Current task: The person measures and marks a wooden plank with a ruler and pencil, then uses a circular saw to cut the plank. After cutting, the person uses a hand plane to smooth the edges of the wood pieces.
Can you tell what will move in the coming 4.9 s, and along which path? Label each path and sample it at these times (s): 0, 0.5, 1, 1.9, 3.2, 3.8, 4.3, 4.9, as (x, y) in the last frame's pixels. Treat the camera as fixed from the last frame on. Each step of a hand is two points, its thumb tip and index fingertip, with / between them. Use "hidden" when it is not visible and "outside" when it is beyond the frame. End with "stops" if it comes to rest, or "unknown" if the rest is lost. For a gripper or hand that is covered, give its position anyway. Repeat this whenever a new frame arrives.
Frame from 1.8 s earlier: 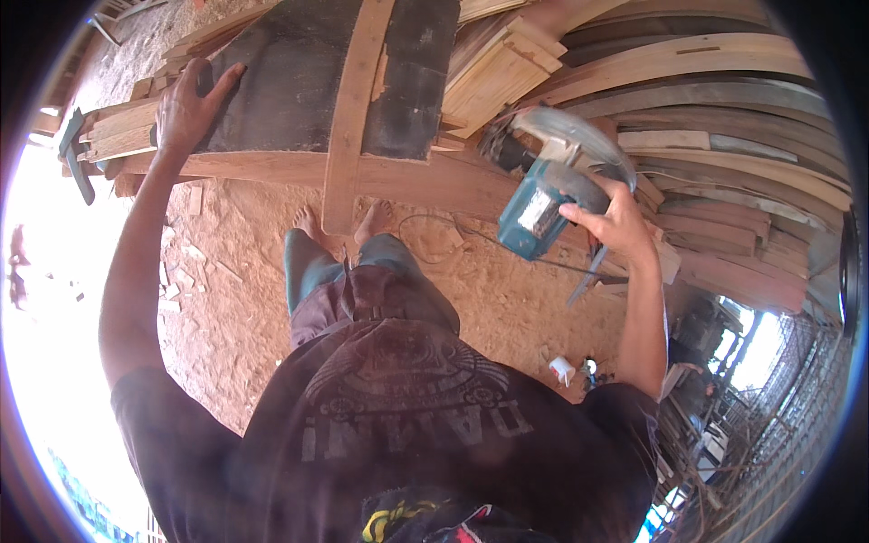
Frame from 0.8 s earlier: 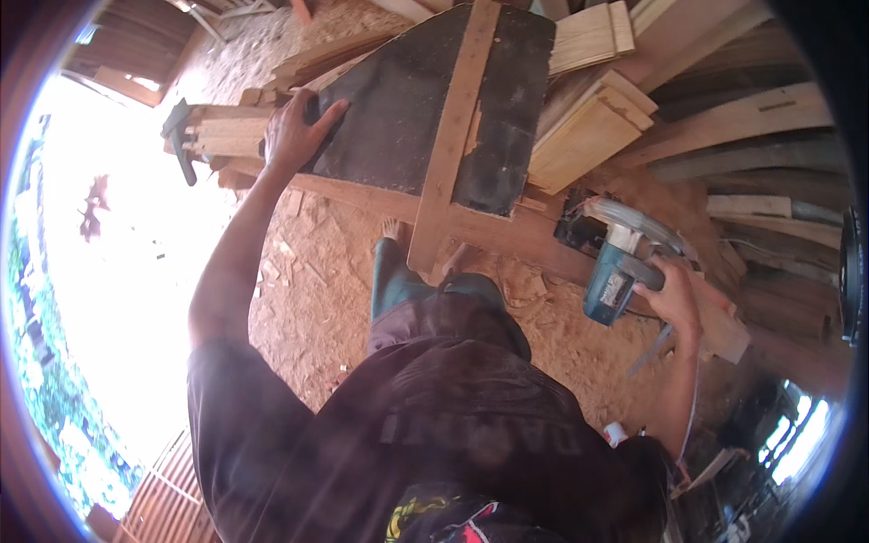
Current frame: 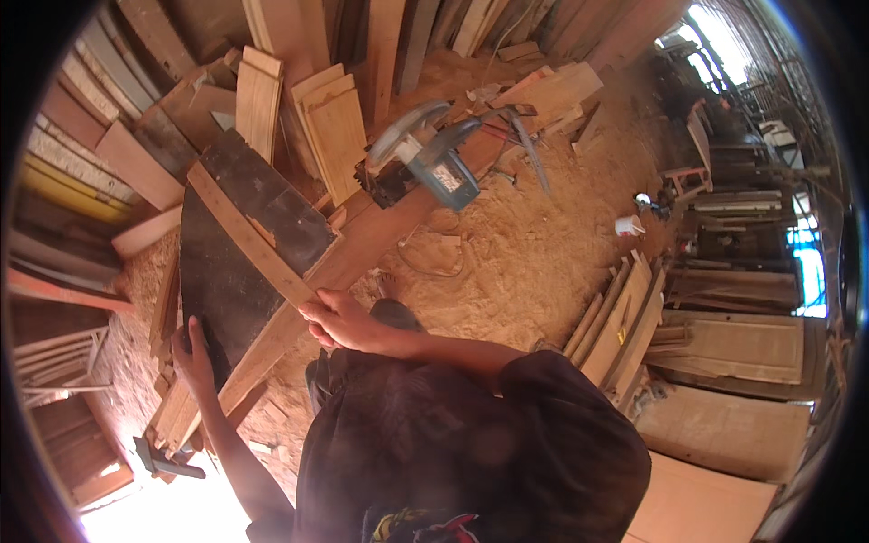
black board jig with wooden strip: (244, 244) (485, 69) (554, 93) (548, 101) (548, 101) (548, 101) (548, 101) hidden
wide wooden plank with tenon ends: (251, 360) (251, 360) (251, 360) (250, 302) (250, 313) (254, 326) (241, 326) (201, 373)
left hand: (192, 319)/(184, 322) (214, 331)/(187, 320) (255, 334)/(208, 298) (268, 330)/(222, 290) (229, 301)/(218, 287) (253, 297)/(223, 293) (247, 293)/(221, 299) (173, 372)/(156, 390)
right hand: (304, 305)/(310, 317) (542, 146)/(522, 158) (565, 122)/(554, 123) (493, 145)/(478, 140) (366, 231)/(368, 236) (385, 222)/(393, 217) (376, 223)/(381, 217) (211, 305)/(206, 285)

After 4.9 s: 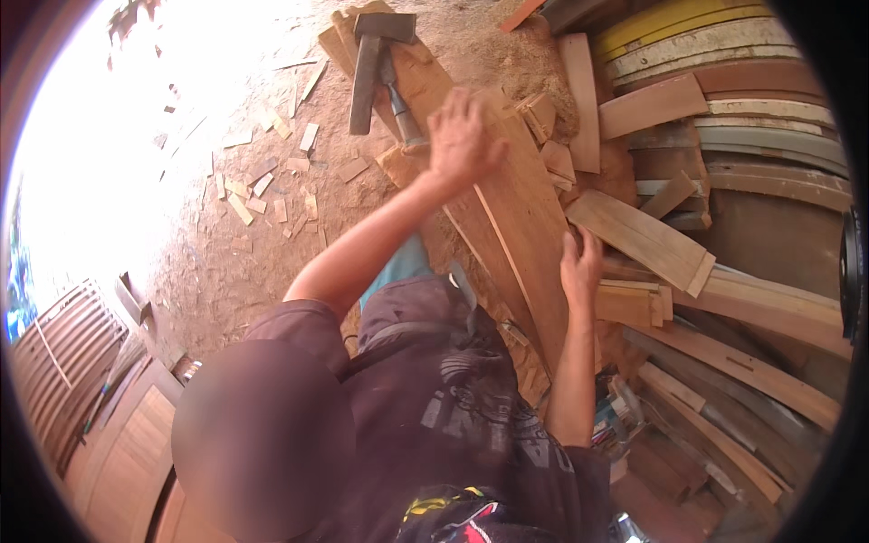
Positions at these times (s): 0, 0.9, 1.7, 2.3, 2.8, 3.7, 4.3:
wide wooden plank with tenon ends: (523, 217) (524, 211) (524, 211) (505, 242) (494, 247) stops
hatchet with dark handle: (375, 48) (365, 50) (575, 176) (572, 267) (573, 268) (571, 271) (581, 263)
chisel with frayed wooden handle: (399, 106) (399, 106) (399, 106) (399, 106) (386, 101) (544, 82) (543, 85)
left hand: (506, 143)/(483, 98) (366, 107)/(341, 102) (488, 147)/(468, 129) (440, 172)/(454, 131) (380, 122)/(399, 108) (569, 109)/(571, 92) (571, 114)/(569, 102)
right hand: (570, 233)/(581, 222) (552, 235)/(562, 228) (543, 174)/(541, 188) (531, 273)/(528, 282) (534, 270)/(530, 278) (533, 270)/(528, 278) (540, 266)/(537, 274)

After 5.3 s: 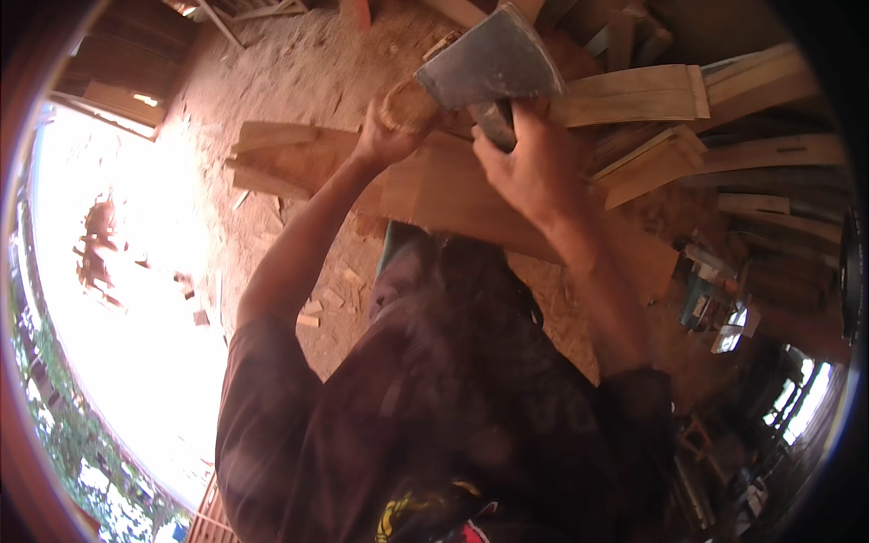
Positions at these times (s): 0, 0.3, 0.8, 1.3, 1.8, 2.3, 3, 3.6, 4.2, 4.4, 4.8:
wide wooden plank with tenon ends: (496, 197) (496, 197) (496, 197) (496, 197) (496, 197) (496, 197) (496, 197) (496, 197) (549, 216) (557, 214) (560, 222)
hatchet with dark handle: (492, 79) (405, 78) (439, 119) (595, 228) (595, 215) (594, 219) (458, 128) (602, 247) (667, 290) (660, 261) (639, 254)
chisel with frayed wooden handle: (405, 109) (340, 122) (360, 134) (305, 119) (366, 123) (382, 121) (390, 158) (395, 133) (555, 217) (555, 216) (531, 206)
left hand: (437, 120)/(437, 103) (381, 118)/(382, 102) (383, 124)/(379, 126) (324, 77)/(321, 109) (413, 98)/(399, 122) (427, 112)/(415, 118) (419, 145)/(428, 133) (420, 134)/(401, 124) (566, 245)/(590, 188) (555, 238)/(577, 182) (515, 217)/(534, 172)
right hand: (473, 130)/(485, 109) (442, 145)/(445, 117) (450, 177)/(453, 159) (563, 233)/(566, 237) (565, 227)/(571, 230) (564, 228)/(570, 231) (477, 176)/(490, 156) (566, 262)/(578, 266) (647, 283)/(655, 289) (641, 266)/(646, 268) (626, 274)/(631, 270)

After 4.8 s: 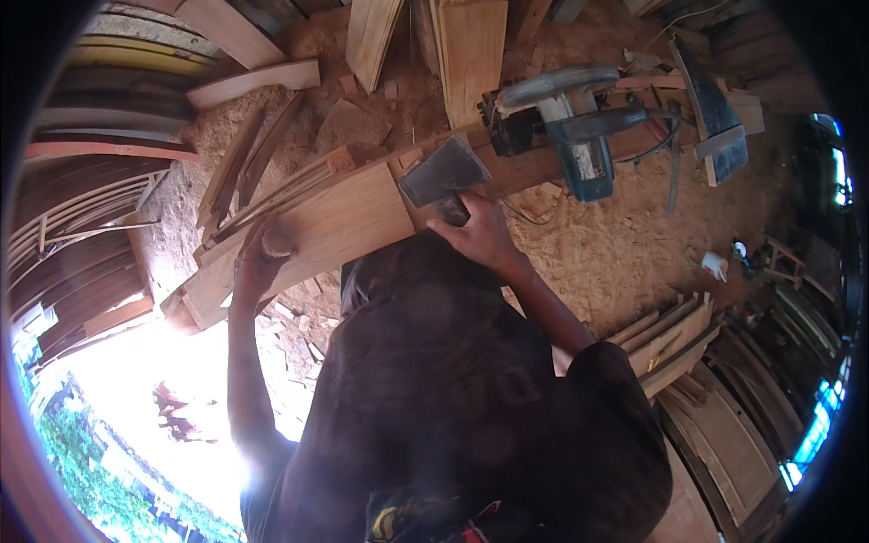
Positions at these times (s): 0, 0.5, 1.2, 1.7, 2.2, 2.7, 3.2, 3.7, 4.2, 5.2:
wide wooden plank with tenon ends: (323, 228) (301, 245) stops
hatchet with dark handle: (445, 179) (603, 162) (599, 203) (597, 182) (575, 97) (505, 102) (554, 139) (562, 155) (554, 162) (469, 61)
chisel with frayed wooden handle: (274, 247) (313, 132) (427, 98) (427, 104) (437, 119) (440, 138) (383, 92) (346, 129) (349, 130) (375, 142)
left hand: (292, 253)/(272, 211) (351, 91)/(345, 113) (481, 91)/(466, 104) (481, 94)/(469, 108) (480, 114)/(478, 101) (480, 131)/(480, 111) (387, 48)/(383, 64) (388, 94)/(376, 123) (393, 97)/(382, 123) (422, 134)/(408, 113)
right hand: (435, 219)/(453, 203) (543, 168)/(549, 179) (550, 204)/(554, 213) (545, 189)/(553, 201) (512, 146)/(525, 140) (494, 155)/(515, 146) (520, 178)/(539, 170) (521, 191)/(536, 191) (514, 197)/(529, 193) (401, 169)/(434, 151)

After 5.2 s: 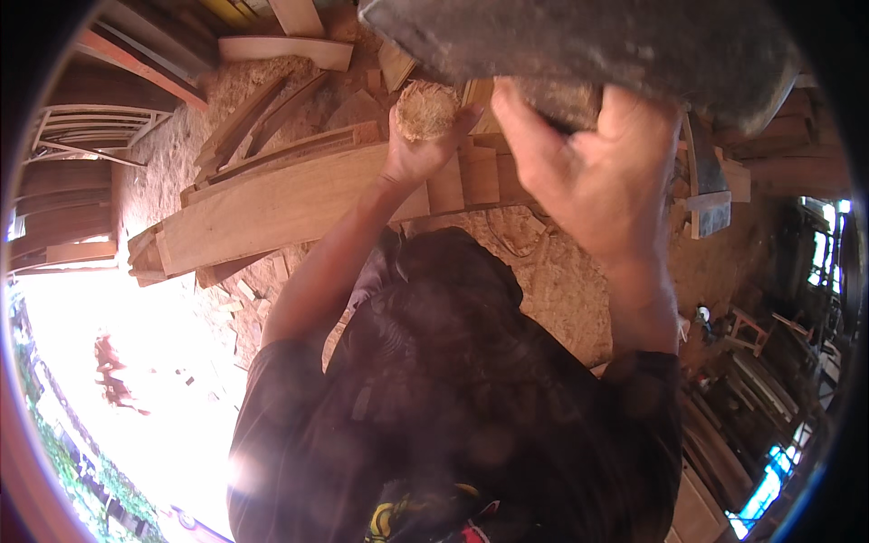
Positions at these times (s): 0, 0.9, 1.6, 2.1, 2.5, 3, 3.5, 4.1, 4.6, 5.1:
hatchet with dark handle: (577, 52) (491, 108) (507, 185) (552, 221) (595, 212) (603, 196) (637, 140) (482, 162) (555, 130) (534, 177)
chisel with frayed wooden handle: (426, 113) (373, 109) (354, 143) (451, 157) (487, 159) (458, 170) (459, 174) (452, 192) (434, 235) (433, 228)
left hand: (473, 118)/(466, 96) (400, 84)/(398, 93) (354, 96)/(351, 122) (496, 171)/(479, 142) (530, 144)/(512, 139) (487, 134)/(478, 149) (491, 145)/(480, 155) (485, 175)/(472, 171) (460, 206)/(454, 219) (459, 195)/(458, 208)
right hand: (490, 117)/(522, 111) (483, 155)/(495, 138) (480, 207)/(495, 203) (517, 233)/(522, 232) (555, 234)/(562, 236) (573, 230)/(580, 227) (588, 203)/(599, 183) (513, 202)/(520, 171) (552, 190)/(557, 163) (541, 225)/(546, 199)

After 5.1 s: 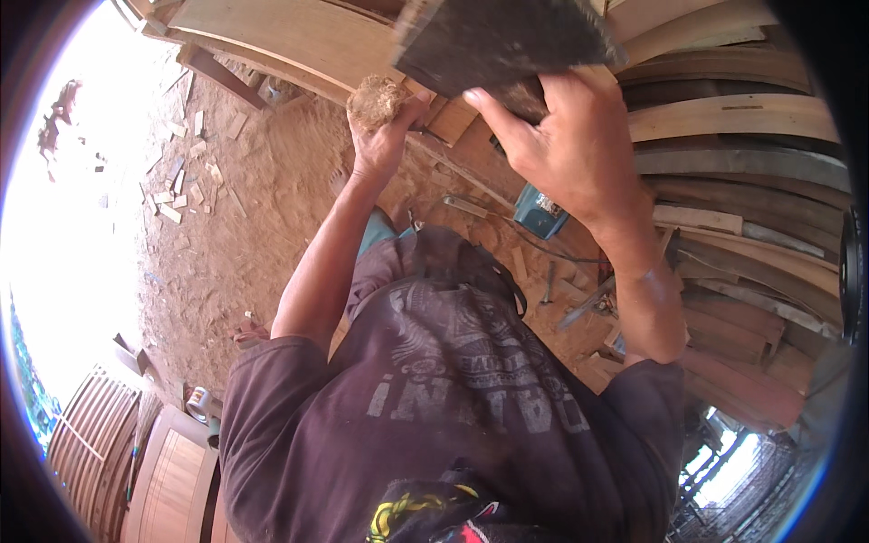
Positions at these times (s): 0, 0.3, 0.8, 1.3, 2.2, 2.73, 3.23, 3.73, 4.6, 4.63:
hatchet with dark handle: (502, 43) (377, 101) (383, 69) (475, 98) (428, 44) (416, 55) (539, 124) (537, 140) (541, 168) (541, 168)
chisel with frayed wooden handle: (380, 106) (386, 129) (401, 121) (381, 176) (379, 137) (404, 114) (433, 169) (320, 74) (342, 96) (344, 96)
left hand: (424, 95)/(414, 108) (420, 105)/(415, 93) (435, 96)/(430, 84) (412, 154)/(403, 157) (424, 121)/(412, 124) (439, 101)/(427, 84) (464, 161)/(449, 166) (360, 39)/(358, 63) (371, 91)/(356, 99) (373, 91)/(358, 98)
right hand: (479, 97)/(501, 77) (435, 110)/(437, 96) (441, 92)/(445, 79) (488, 152)/(499, 133) (435, 109)/(447, 77) (454, 95)/(453, 73) (518, 165)/(530, 149) (502, 180)/(514, 169) (499, 197)/(511, 194) (500, 199)/(512, 196)

